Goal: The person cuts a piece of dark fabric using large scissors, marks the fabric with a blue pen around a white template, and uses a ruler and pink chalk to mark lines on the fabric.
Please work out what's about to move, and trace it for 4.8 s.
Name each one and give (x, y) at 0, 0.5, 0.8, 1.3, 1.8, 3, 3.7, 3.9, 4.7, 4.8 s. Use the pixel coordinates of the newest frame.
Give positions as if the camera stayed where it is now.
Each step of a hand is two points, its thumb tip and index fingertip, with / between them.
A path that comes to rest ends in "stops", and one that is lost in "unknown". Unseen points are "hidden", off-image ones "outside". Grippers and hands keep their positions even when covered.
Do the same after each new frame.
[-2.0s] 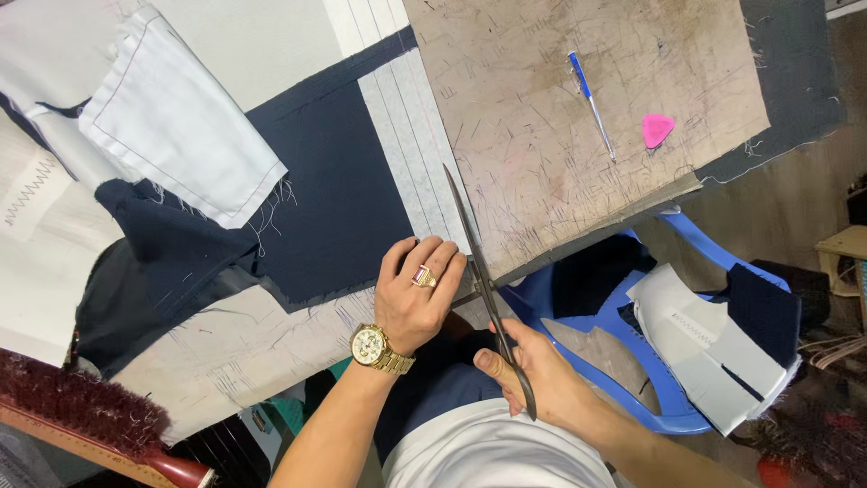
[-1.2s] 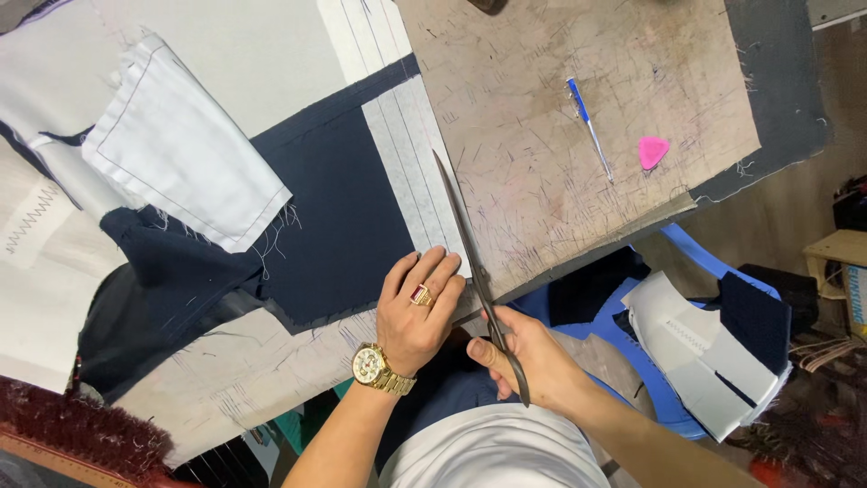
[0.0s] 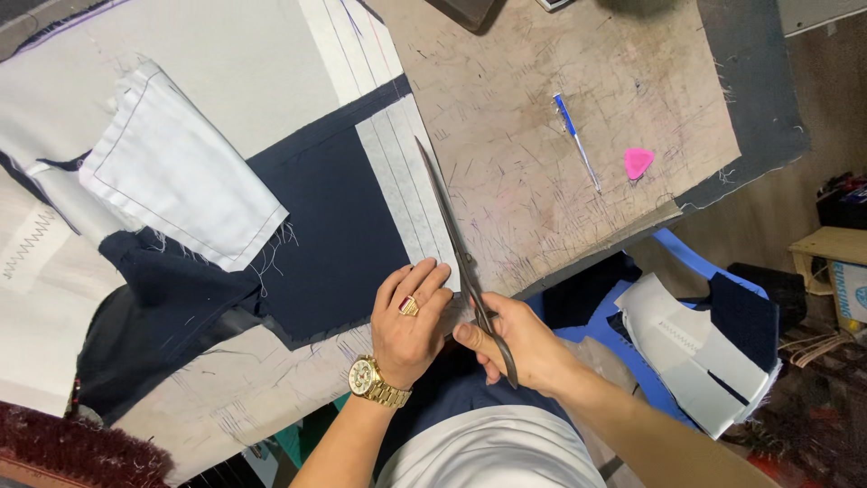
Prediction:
large dark tailor's scissors: (465, 264) (461, 255) (462, 254) (462, 254) (453, 231) (448, 217) (446, 214) (444, 213) (442, 200) (443, 197)
left hand: (442, 297)/(450, 293) (449, 301)/(450, 296) (451, 302)/(450, 295) (335, 245)/(327, 234) (410, 229)/(405, 201) stops
right hand: (453, 326)/(463, 313) (444, 313)/(452, 311) (445, 313)/(453, 311) (460, 316)/(461, 309) (444, 293)/(454, 278) (440, 277)/(455, 261) (437, 275)/(449, 264) (432, 271)/(447, 266) (431, 260)/(447, 249) (429, 258)/(445, 246)

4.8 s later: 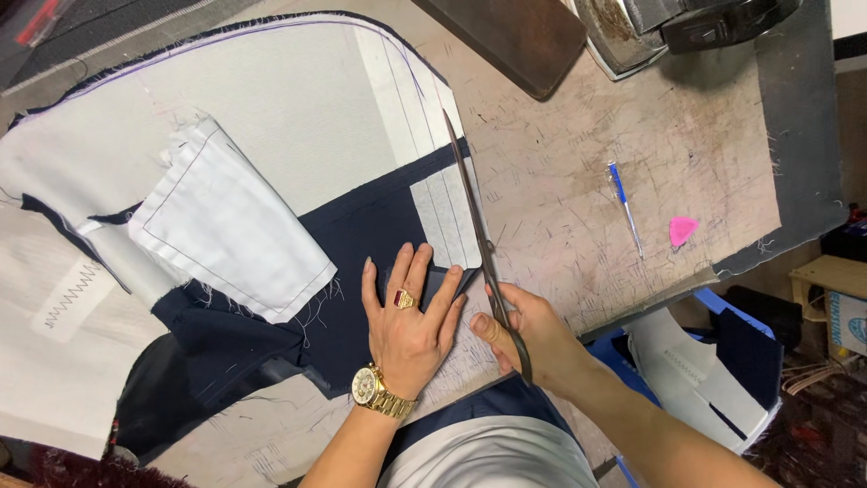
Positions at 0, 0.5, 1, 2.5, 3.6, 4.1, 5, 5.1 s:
large dark tailor's scissors: (485, 248) (486, 246) (480, 235) (477, 222) (475, 208) (473, 197) (482, 201) (504, 213)
right hand: (471, 314)/(482, 294) (471, 314)/(480, 300) (467, 302)/(477, 285) (464, 286)/(471, 283) (457, 277)/(464, 281) (457, 272)/(461, 268) (459, 272)/(473, 281) (481, 277)/(490, 274)

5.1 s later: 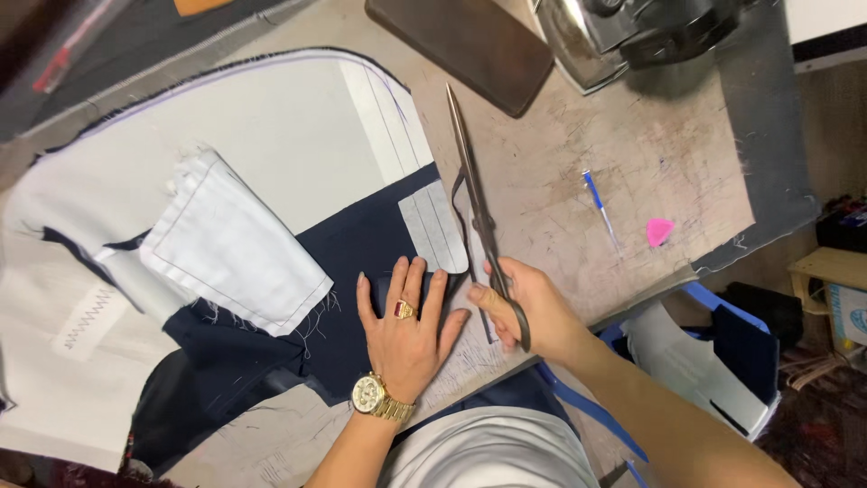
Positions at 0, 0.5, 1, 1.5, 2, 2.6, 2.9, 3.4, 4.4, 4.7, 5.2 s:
large dark tailor's scissors: (484, 225) (754, 219) (740, 127) (727, 115) stops
navy garment panel with white interfacing: (284, 258) (284, 258) (284, 258) (284, 258) (244, 294) (231, 315) (230, 303) (246, 274) (319, 353) (333, 338) (333, 338)
thin navy and white fabric strip: (457, 197) (487, 210) hidden hidden hidden hidden hidden hidden hidden hidden hidden
left hand: (465, 306)/(445, 268) (493, 243)/(488, 249) (488, 456)/(484, 439) (640, 427)/(605, 421) (450, 327)/(407, 303) (378, 395)/(382, 382) (99, 375)/(82, 355) (47, 293)/(25, 296) (134, 289)/(120, 269) (307, 242)/(287, 200) outside
right hand: (468, 285)/(478, 282) (677, 265)/(686, 250) (698, 185)/(719, 160) (698, 257)/(693, 235) (588, 290)/(587, 275) (501, 284)/(500, 258) (495, 261)/(506, 233) (457, 291)/(468, 301) (413, 243)/(407, 211) (412, 262)/(407, 209) (405, 255)/(401, 206)

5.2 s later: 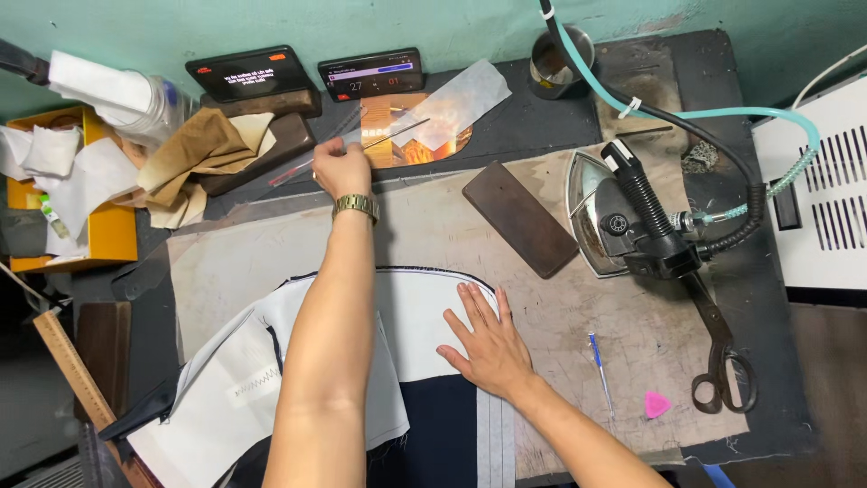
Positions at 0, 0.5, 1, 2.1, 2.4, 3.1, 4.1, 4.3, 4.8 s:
curved card template, white with an orange printed side: (410, 136) (410, 136) (409, 138) (353, 281) (448, 336) (453, 317) (451, 320) (448, 316) (441, 313)
translucent white fabric scrap: (454, 106) (455, 103) (452, 101) (443, 135) stops
left hand: (356, 147)/(342, 143) (369, 134)/(357, 133) (363, 131)/(352, 127) (313, 284)/(289, 250) (415, 320)/(409, 278) (419, 347)/(416, 325) (459, 346)/(456, 314) (457, 342)/(450, 309) (448, 337)/(444, 304)
right hand: (436, 348)/(445, 312) (449, 276)/(448, 265) (419, 167)/(417, 151) (496, 318)/(492, 305) (528, 348)/(527, 338) (503, 357)/(503, 349) (500, 372)/(500, 367) (516, 355)/(516, 348) (533, 339)/(534, 328)

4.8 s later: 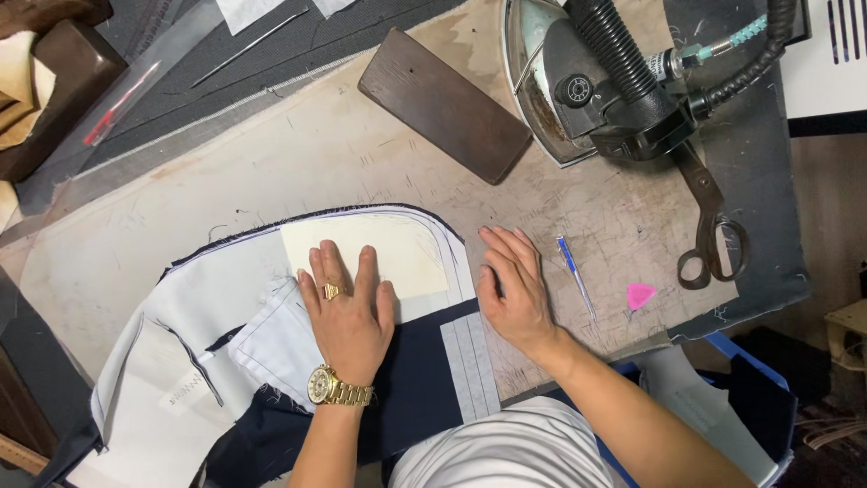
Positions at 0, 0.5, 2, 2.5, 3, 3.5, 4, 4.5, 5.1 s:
left hand: (385, 282)/(369, 246) (385, 285)/(362, 249) (383, 284)/(360, 250) (384, 283)/(363, 250) (386, 284)/(364, 251) (385, 283)/(364, 250) (384, 283)/(362, 249) (384, 283)/(361, 249) (375, 281)/(353, 254)
right hand: (482, 264)/(481, 252) (451, 276)/(457, 265) (435, 280)/(443, 270) (449, 271)/(453, 261) (447, 272)/(452, 260) (437, 276)/(449, 259) (436, 278)/(449, 262) (439, 281)/(450, 265) (598, 62)/(593, 50)

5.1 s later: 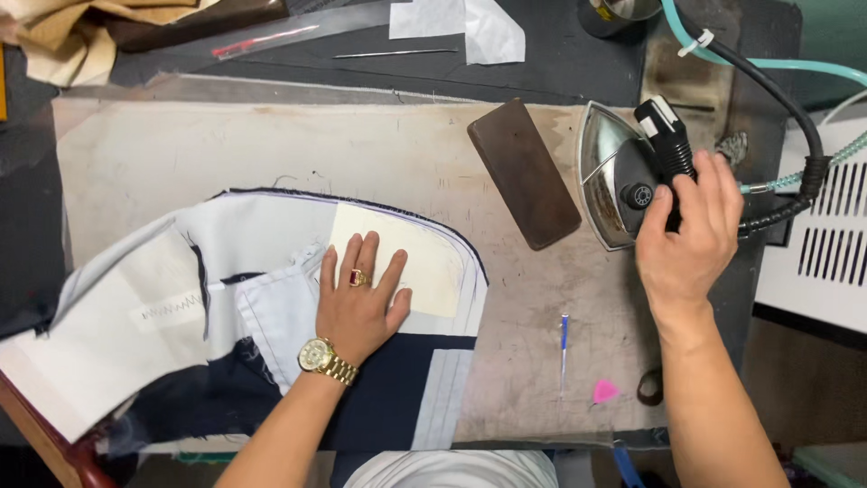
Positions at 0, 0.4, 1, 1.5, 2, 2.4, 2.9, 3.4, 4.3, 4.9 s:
blue pen: (564, 352) (559, 348) (523, 199) (477, 286) (472, 281) (489, 267) (480, 274) (466, 275) (437, 199) (391, 184)
left hand: (403, 286)/(400, 254) (401, 288)/(398, 254) (403, 289)/(398, 256) (401, 287)/(396, 254) (400, 285)/(398, 254) (403, 284)/(399, 254) (404, 285)/(399, 254) (420, 278)/(402, 248) (441, 280)/(418, 240) (441, 280)/(418, 243)
right hand: (670, 198)/(670, 188) (546, 363)/(578, 370) (520, 207)/(531, 165) (463, 293)/(456, 281) (456, 294)/(461, 283) (478, 271)/(478, 261) (461, 280)/(466, 271) (450, 281)/(449, 269) (414, 206)/(406, 205) (378, 196)/(385, 204)

